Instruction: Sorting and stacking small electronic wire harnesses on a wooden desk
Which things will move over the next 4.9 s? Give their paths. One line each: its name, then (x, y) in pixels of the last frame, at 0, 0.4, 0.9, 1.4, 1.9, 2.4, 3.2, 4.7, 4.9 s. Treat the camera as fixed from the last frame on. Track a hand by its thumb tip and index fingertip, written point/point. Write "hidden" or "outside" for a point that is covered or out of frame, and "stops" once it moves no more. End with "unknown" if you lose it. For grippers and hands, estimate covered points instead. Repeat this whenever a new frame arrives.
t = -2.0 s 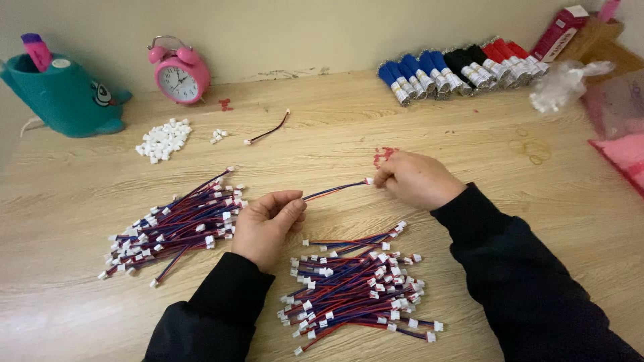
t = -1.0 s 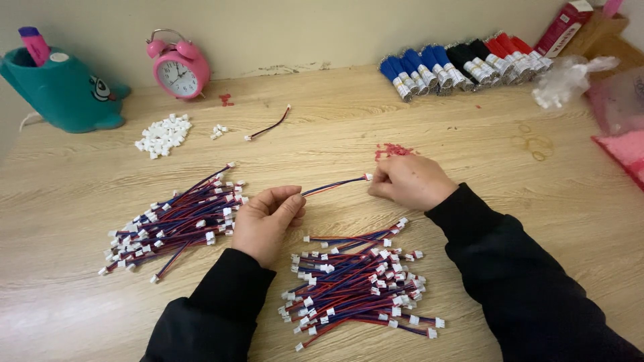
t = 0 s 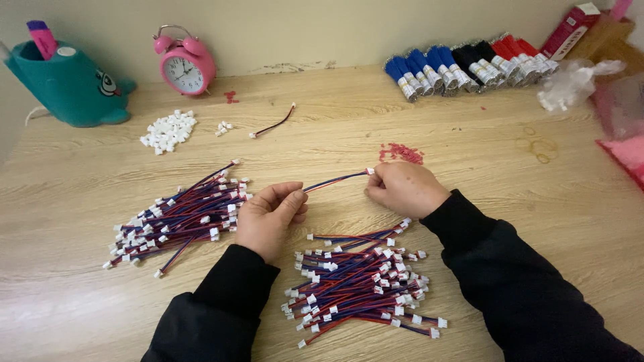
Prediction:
red and blue wire harness with white connectors: (335, 179) (330, 166) (335, 181) (352, 197) (348, 196) (352, 201) (180, 204) hidden hidden
red and blue wire harness with white connectors: (345, 237) (345, 237) (345, 237) (345, 237) (345, 237) (345, 237) (339, 239) (344, 203) (344, 200)
left hand: (302, 194)/(300, 187) (294, 187)/(292, 180) (308, 193)/(300, 177) (318, 202)/(308, 180) (317, 202)/(308, 180) (322, 204)/(312, 179) (147, 208)/(137, 188) (313, 205)/(314, 196) (312, 203)/(312, 195)
right hand: (368, 191)/(376, 189) (374, 179)/(368, 165) (340, 192)/(332, 179) (324, 202)/(321, 199) (322, 204)/(319, 202) (333, 208)/(328, 204) (334, 241)/(349, 233) (368, 168)/(373, 165) (364, 163)/(364, 159)

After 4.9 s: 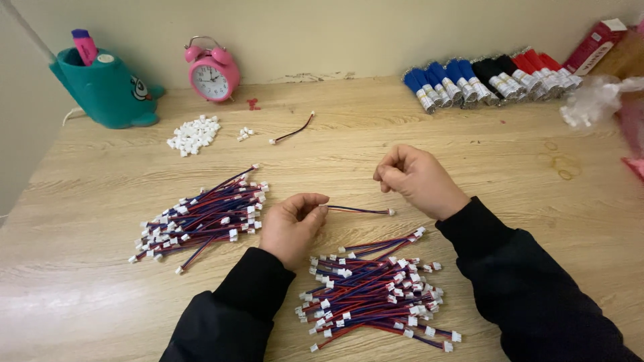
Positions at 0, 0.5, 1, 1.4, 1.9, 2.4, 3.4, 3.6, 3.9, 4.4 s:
red and blue wire harness with white connectors: (357, 209) (350, 206) (349, 205) (359, 199) (363, 204) (362, 207) (211, 204) hidden hidden hidden
red and blue wire harness with white connectors: (382, 243) (382, 243) (382, 243) (382, 243) (382, 243) (382, 243) (374, 250) (372, 244) (353, 222) (356, 180)
left hand: (326, 211)/(326, 203) (329, 205)/(329, 201) (323, 202)/(323, 196) (326, 203)/(322, 190) (329, 206)/(323, 192) (327, 205)/(321, 190) (183, 202)/(181, 189) (179, 201)/(173, 180) (337, 221)/(341, 211) (313, 195)/(314, 191)
right hand: (379, 173)/(379, 169) (355, 195)/(351, 181) (348, 201)/(342, 189) (339, 202)/(338, 198) (334, 205)/(331, 202) (331, 208)/(331, 208) (359, 252)/(366, 241) (353, 244)/(365, 240) (359, 222)/(364, 222) (415, 184)/(410, 186)

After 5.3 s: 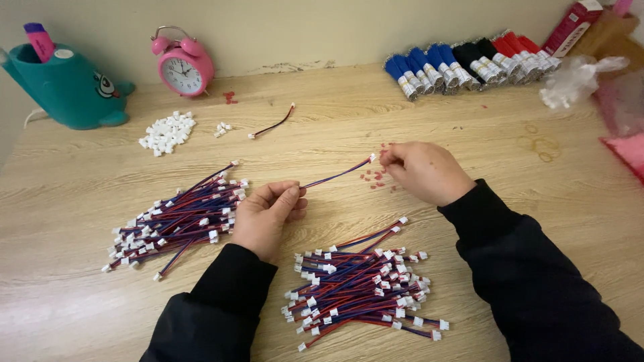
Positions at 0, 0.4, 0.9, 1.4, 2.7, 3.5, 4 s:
red and blue wire harness with white connectors: (338, 175) (334, 175) (334, 175) (333, 175) (335, 170) (338, 183) (339, 190)
right hand: (389, 169)/(387, 166) (370, 174)/(370, 171) (363, 178)/(371, 175) (360, 178)/(367, 175) (320, 191)/(316, 181) (314, 193)/(315, 188) (316, 196)/(311, 198)

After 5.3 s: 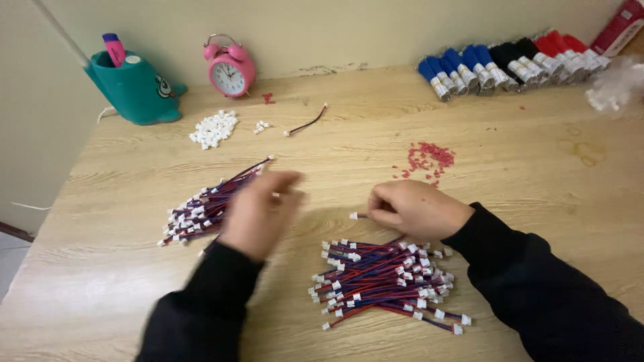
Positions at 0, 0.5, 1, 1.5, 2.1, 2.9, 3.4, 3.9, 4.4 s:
red and blue wire harness with white connectors: (384, 216) (384, 189) (371, 183) (358, 166) (352, 179) (365, 180) (362, 184) (367, 188) (359, 185)
left hand: (299, 198)/(300, 177) (357, 199)/(357, 191) (335, 189)/(338, 181) (326, 183)/(328, 176) (333, 184)/(329, 173) (335, 187)/(329, 174) (335, 187)/(328, 174) (340, 189)/(334, 177) (328, 184)/(320, 166)
right hand: (370, 216)/(379, 214) (377, 195)/(375, 191) (403, 184)/(406, 179) (402, 172)/(409, 171) (349, 185)/(340, 176) (342, 188)/(343, 178) (339, 190)/(338, 186) (351, 194)/(346, 187) (339, 186)/(332, 186)

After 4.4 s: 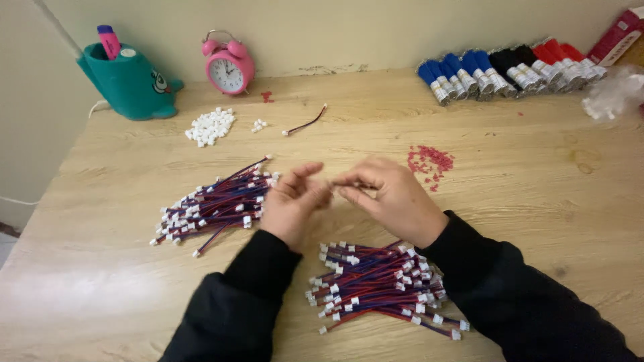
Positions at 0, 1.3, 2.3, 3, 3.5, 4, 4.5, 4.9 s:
left hand: (327, 184)/(319, 166) (327, 194)/(328, 187) (333, 193)/(333, 186) (332, 193)/(332, 185) (334, 192)/(334, 185) (330, 188)/(329, 182) (336, 193)/(330, 179) (340, 194)/(336, 186)
right hand: (340, 187)/(332, 186) (404, 179)/(401, 176) (381, 181)/(390, 180) (389, 173)/(391, 171) (384, 180)/(388, 178) (366, 182)/(358, 173) (350, 201)/(347, 189) (348, 201)/(347, 189)

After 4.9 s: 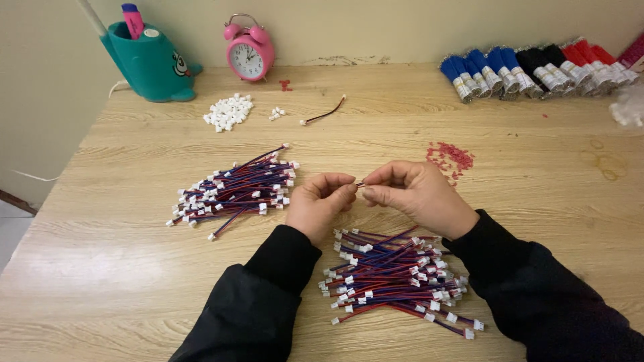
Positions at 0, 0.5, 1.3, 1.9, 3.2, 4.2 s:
red and blue wire harness with white connectors: (384, 186) (387, 190) (387, 192) (390, 191) (396, 224) (388, 194)
left hand: (355, 188)/(351, 179) (356, 189)/(350, 175) (355, 191)/(347, 173) (360, 192)/(361, 187) (359, 194)/(361, 195) (356, 185)/(359, 190)

